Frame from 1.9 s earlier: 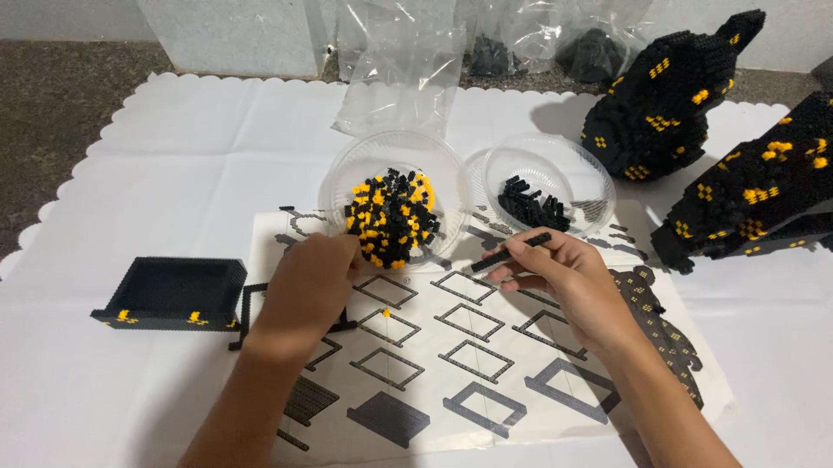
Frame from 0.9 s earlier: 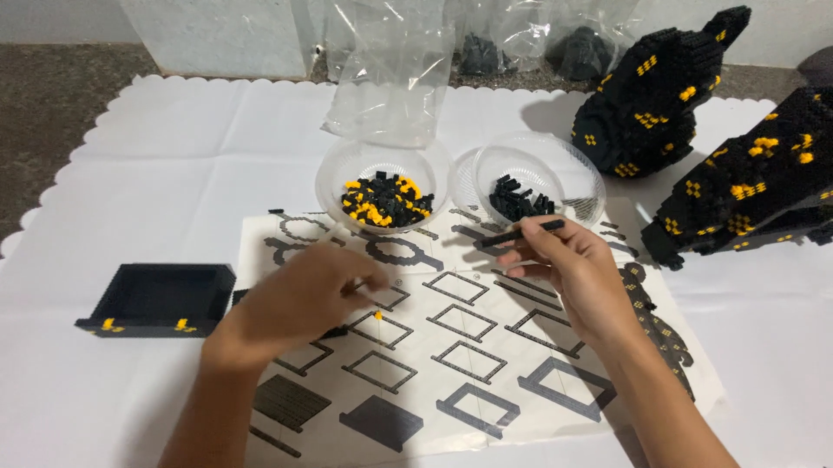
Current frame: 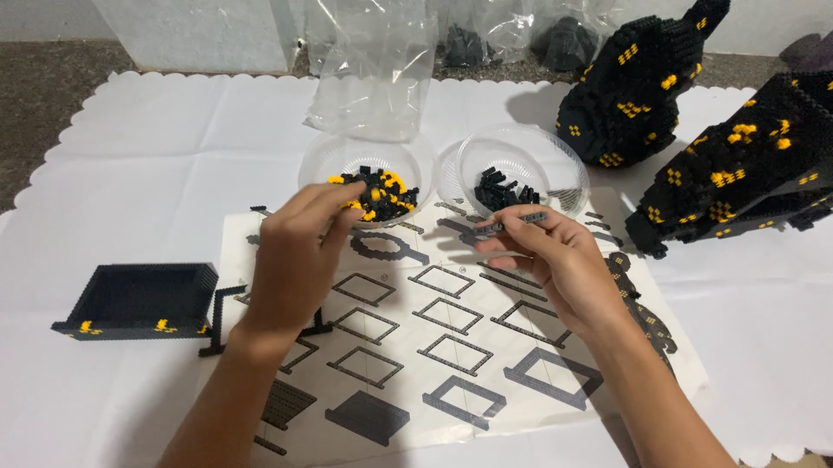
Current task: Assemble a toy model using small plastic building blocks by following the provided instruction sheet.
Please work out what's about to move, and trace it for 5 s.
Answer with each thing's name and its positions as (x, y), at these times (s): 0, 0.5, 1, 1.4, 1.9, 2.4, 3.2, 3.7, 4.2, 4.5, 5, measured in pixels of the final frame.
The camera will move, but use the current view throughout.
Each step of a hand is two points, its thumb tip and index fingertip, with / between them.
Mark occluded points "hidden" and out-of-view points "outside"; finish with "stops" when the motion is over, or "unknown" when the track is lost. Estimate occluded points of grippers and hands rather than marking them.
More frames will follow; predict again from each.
long black block strip: (510, 224) (512, 225) (502, 235) (486, 244) (477, 264) (473, 250) (479, 252) (491, 250) (490, 242) (484, 247) (483, 247)
left hand: (361, 206)/(364, 184) (409, 238)/(415, 234) (409, 237)/(421, 232) (424, 255)/(428, 235) (438, 267)/(443, 247) (417, 247)/(426, 236) (428, 255)/(433, 244) (439, 264)/(442, 253) (425, 254)/(435, 241) (432, 258)/(440, 245) (430, 261)/(435, 244)
right hand: (510, 217)/(493, 218) (519, 226)/(502, 214) (529, 236)/(495, 218) (526, 255)/(486, 227) (514, 266)/(475, 245) (511, 265)/(495, 227) (500, 274)/(481, 243) (488, 262)/(473, 239) (493, 244)/(472, 236) stops

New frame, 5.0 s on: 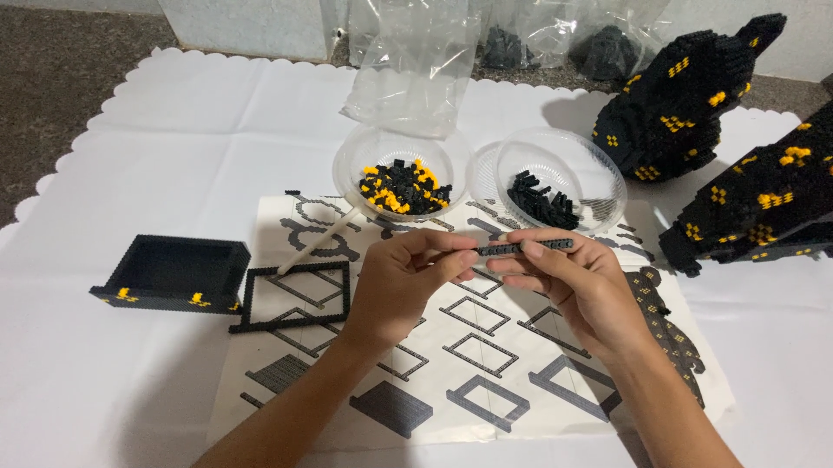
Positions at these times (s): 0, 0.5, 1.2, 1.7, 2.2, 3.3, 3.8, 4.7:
long black block strip: (523, 247) (523, 246) (522, 249) (526, 253) (534, 259) (531, 270) (465, 290) (452, 300)
small white plastic hammer: (324, 237) (324, 237) (324, 237) (324, 237) (324, 237) (324, 237) (342, 216) (471, 298)
left hand: (470, 257)/(476, 240) (468, 254)/(473, 240) (470, 254)/(473, 243) (472, 261)/(472, 248) (478, 273)/(476, 254) (482, 288)/(481, 271) (352, 237)/(334, 213) (445, 319)/(461, 288)
right hand: (527, 245)/(506, 237) (526, 246)/(508, 235) (522, 251)/(504, 239) (527, 259)/(509, 247) (531, 265)/(513, 252) (522, 279)/(506, 263) (474, 299)/(466, 287) (480, 303)/(468, 267)

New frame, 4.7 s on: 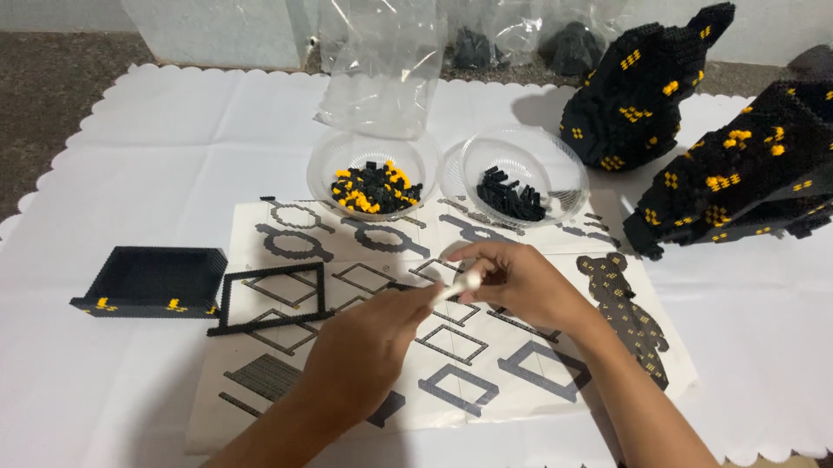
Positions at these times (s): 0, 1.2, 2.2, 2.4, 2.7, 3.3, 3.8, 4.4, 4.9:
small white plastic hammer: (445, 294) (414, 301) (382, 290) (403, 288) (421, 295) (431, 294) (454, 282) (421, 274) (396, 279)
left hand: (422, 316)/(437, 285) (385, 323)/(416, 284) (349, 333)/(387, 279) (363, 334)/(399, 275) (376, 322)/(414, 286) (382, 323)/(430, 288) (411, 307)/(451, 273) (371, 315)/(409, 264) (351, 320)/(385, 272)
right hand: (460, 299)/(447, 264) (464, 295)/(458, 289) (461, 296)/(455, 291) (463, 297)/(457, 287) (461, 297)/(452, 280) (462, 298)/(450, 273) (462, 301)/(452, 282) (463, 299)/(448, 270) (466, 297)/(451, 273)

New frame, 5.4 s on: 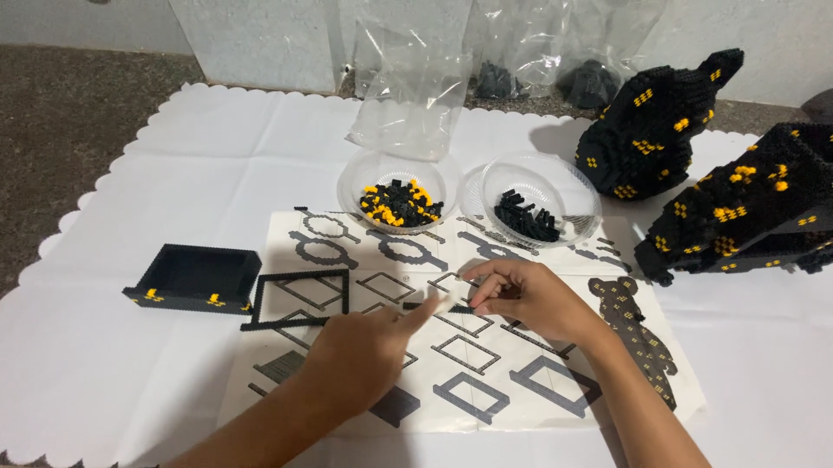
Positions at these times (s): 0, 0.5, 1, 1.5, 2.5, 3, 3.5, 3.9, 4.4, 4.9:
long black block strip: (439, 308) (442, 308) (442, 305) (448, 286) (460, 265) (459, 263) (472, 258) stops
small white plastic hammer: (442, 304) (452, 285) (365, 258) (311, 266) stops
left hand: (388, 339)/(433, 294) (394, 318)/(442, 282) (333, 276)/(346, 257) (427, 311)/(436, 272) (434, 268)/(441, 259) (431, 268)/(438, 249) (424, 260)/(432, 249) (425, 267)/(433, 252) (419, 261)/(430, 243) (418, 260)/(430, 242)
right hand: (477, 308)/(461, 282) (477, 309)/(468, 293) (486, 305)/(464, 278) (493, 287)/(484, 254) (512, 272)/(513, 231) (513, 272)/(512, 235) (522, 268)/(522, 230) stops

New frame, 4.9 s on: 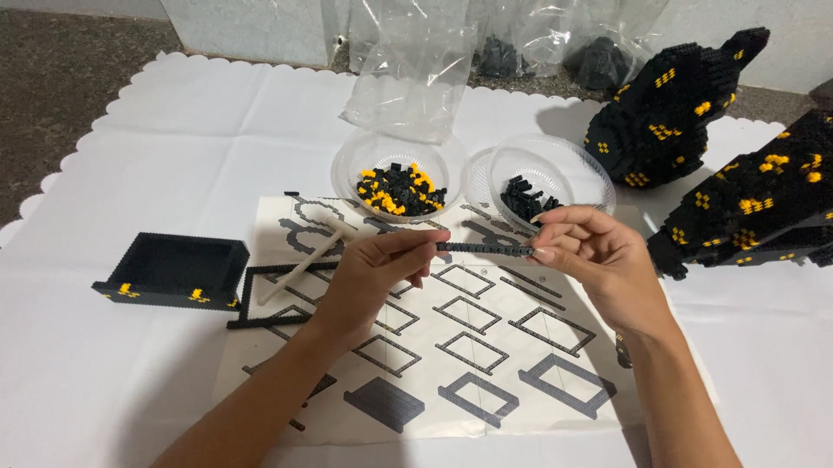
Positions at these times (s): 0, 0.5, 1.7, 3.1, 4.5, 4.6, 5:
long black block strip: (485, 248) (485, 249) (484, 252) (485, 250) (491, 250) (491, 250) (500, 258)
left hand: (428, 250)/(440, 231) (429, 253)/(441, 235) (440, 261)/(446, 241) (443, 264)/(448, 240) (443, 263)/(448, 243) (443, 263)/(448, 243) (455, 275)/(460, 253)
right hand: (545, 257)/(544, 219) (543, 258)/(543, 220) (541, 260)/(539, 222) (542, 257)/(543, 218) (548, 256)/(536, 220) (540, 266)/(530, 223) (514, 273)/(506, 247)

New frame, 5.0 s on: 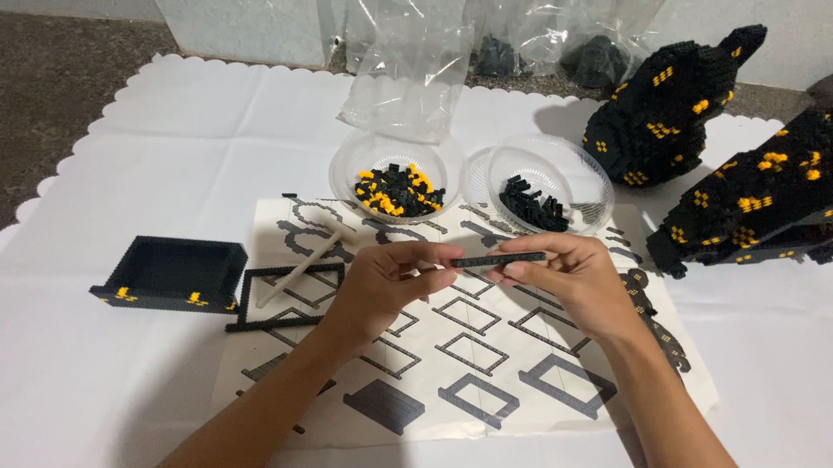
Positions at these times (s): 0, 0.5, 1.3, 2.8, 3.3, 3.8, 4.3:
long black block strip: (497, 259) (563, 216) (581, 212) (568, 221) (523, 295) (537, 297) (538, 302)
tiny black block: hidden hidden hidden hidden (481, 251) (495, 265) (504, 272)
left hand: (452, 277)/(457, 255) (400, 233)/(395, 209) (401, 168)/(421, 169) (404, 153)/(416, 150) (477, 257)/(488, 238) (490, 265)/(503, 250) (502, 272)/(513, 254)
right hand: (511, 273)/(503, 247) (568, 226)/(575, 198) (574, 219)/(578, 200) (564, 224)/(557, 210) (502, 263)/(484, 264) (513, 269)/(494, 266) (511, 273)/(502, 276)

